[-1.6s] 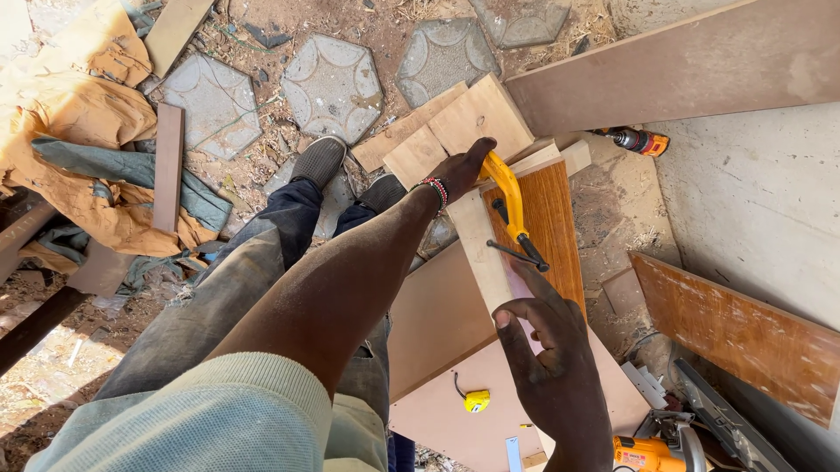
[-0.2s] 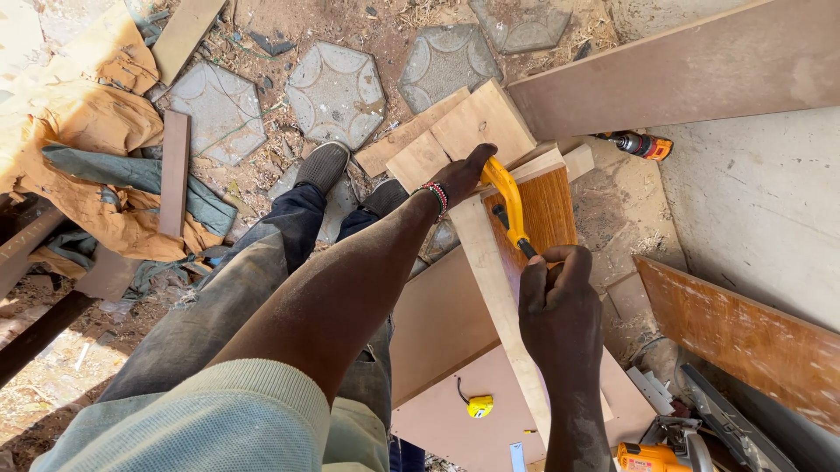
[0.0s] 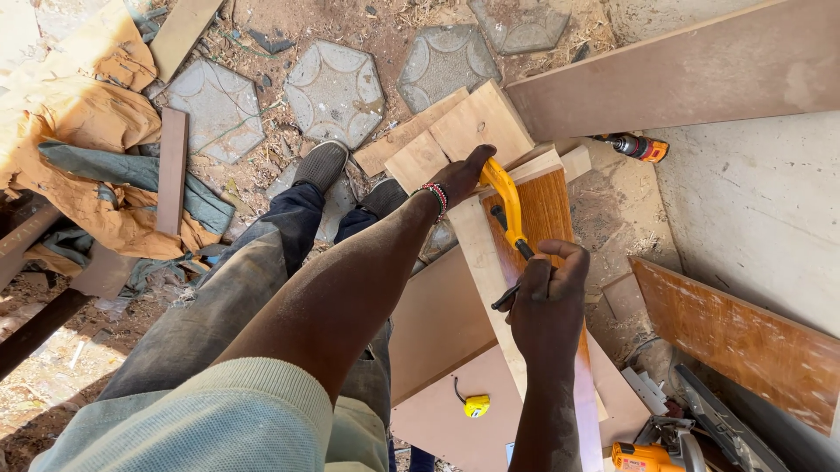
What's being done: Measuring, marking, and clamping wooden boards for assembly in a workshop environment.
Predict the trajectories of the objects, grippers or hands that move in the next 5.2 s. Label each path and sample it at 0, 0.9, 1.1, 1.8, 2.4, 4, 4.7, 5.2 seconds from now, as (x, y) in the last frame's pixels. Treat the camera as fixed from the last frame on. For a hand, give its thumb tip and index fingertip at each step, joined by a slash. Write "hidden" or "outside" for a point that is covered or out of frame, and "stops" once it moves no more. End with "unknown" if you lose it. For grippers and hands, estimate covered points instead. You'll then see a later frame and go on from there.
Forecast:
yellow C-clamp: (509, 205) (511, 188) (511, 187) (505, 190) (486, 155) hidden hidden hidden
left hand: (473, 171)/(493, 155) (291, 165)/(294, 203) (231, 177)/(244, 213) (290, 203)/(296, 232) (346, 211)/(330, 218) outside outside unknown
right hand: (545, 262)/(546, 246) (476, 282)/(459, 287) (472, 277)/(455, 277) (580, 210)/(589, 211) (313, 461)/(293, 458) outside outside outside

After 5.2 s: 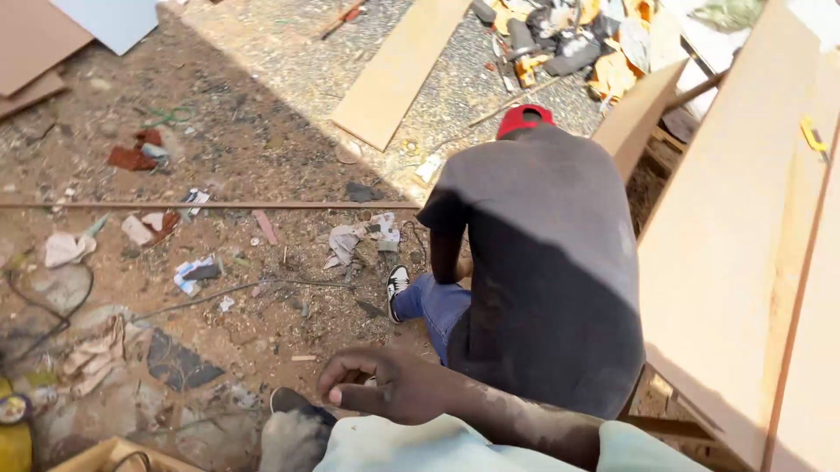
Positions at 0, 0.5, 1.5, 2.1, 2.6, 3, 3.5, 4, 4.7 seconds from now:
yellow C-clamp: (812, 135) (812, 135) (812, 135) (812, 135) (812, 135) (812, 135) (812, 135) (813, 132) (800, 46)
right hand: (332, 395)/(322, 397) (293, 397)/(276, 406) outside outside outside (736, 44)/(741, 65) (752, 64)/(764, 77) (755, 73)/(767, 83) (756, 37)/(741, 41)

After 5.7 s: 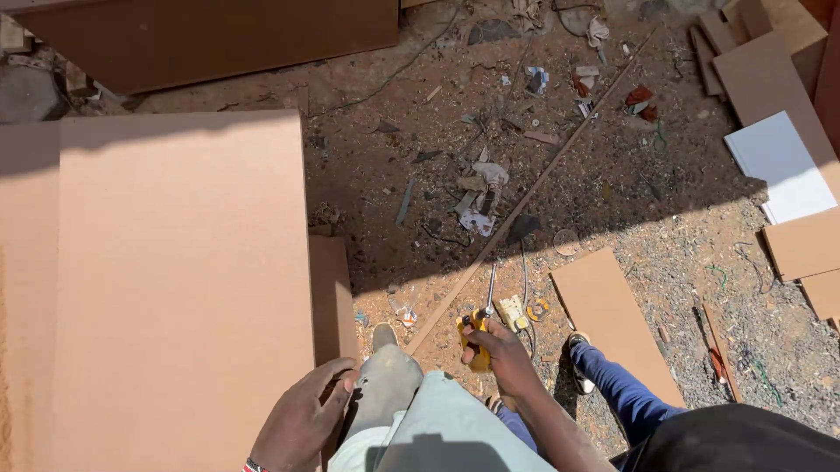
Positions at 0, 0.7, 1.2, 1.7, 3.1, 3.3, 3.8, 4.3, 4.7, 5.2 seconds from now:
yellow C-clamp: (475, 338) (468, 79) outside outside outside outside outside outside outside outside
left hand: (349, 380)/(355, 363) (357, 14)/(372, 7) outside outside outside outside outside outside outside outside
right hand: (469, 328)/(467, 334) (472, 87)/(462, 105) outside outside outside outside outside outside outside outside

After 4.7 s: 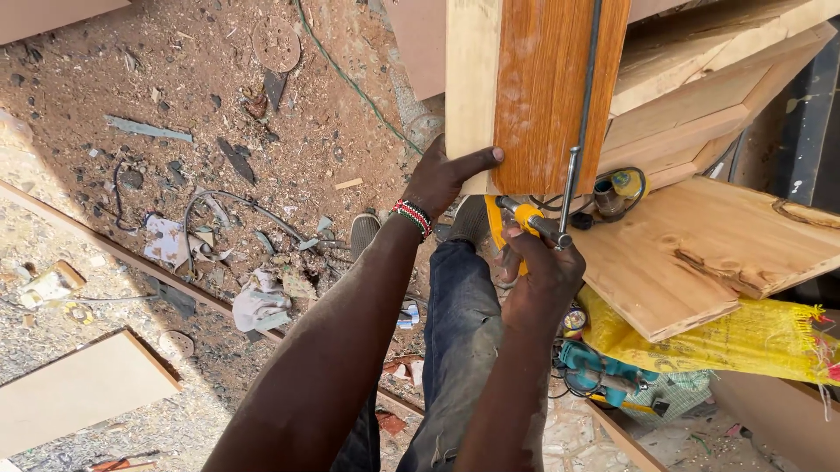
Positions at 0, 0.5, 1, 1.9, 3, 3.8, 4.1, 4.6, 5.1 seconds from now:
yellow C-clamp: (512, 229) (514, 236) (484, 256) (432, 271) (468, 268) (483, 254) (516, 249) (576, 236) (541, 236)
left hand: (525, 143)/(493, 138) (523, 150)/(493, 143) (467, 231)/(488, 212) (444, 327)/(440, 248) (490, 343)/(495, 291) (539, 333)/(539, 280) (556, 330)/(538, 271) (601, 282)/(573, 274) (594, 150)/(535, 153)
right hand: (513, 234)/(509, 231) (524, 236)/(514, 243) (476, 263)/(476, 274) (424, 277)/(433, 287) (451, 276)/(458, 283) (480, 276)/(476, 281) (502, 260)/(518, 280) (506, 228)/(505, 247) (513, 240)/(530, 270)

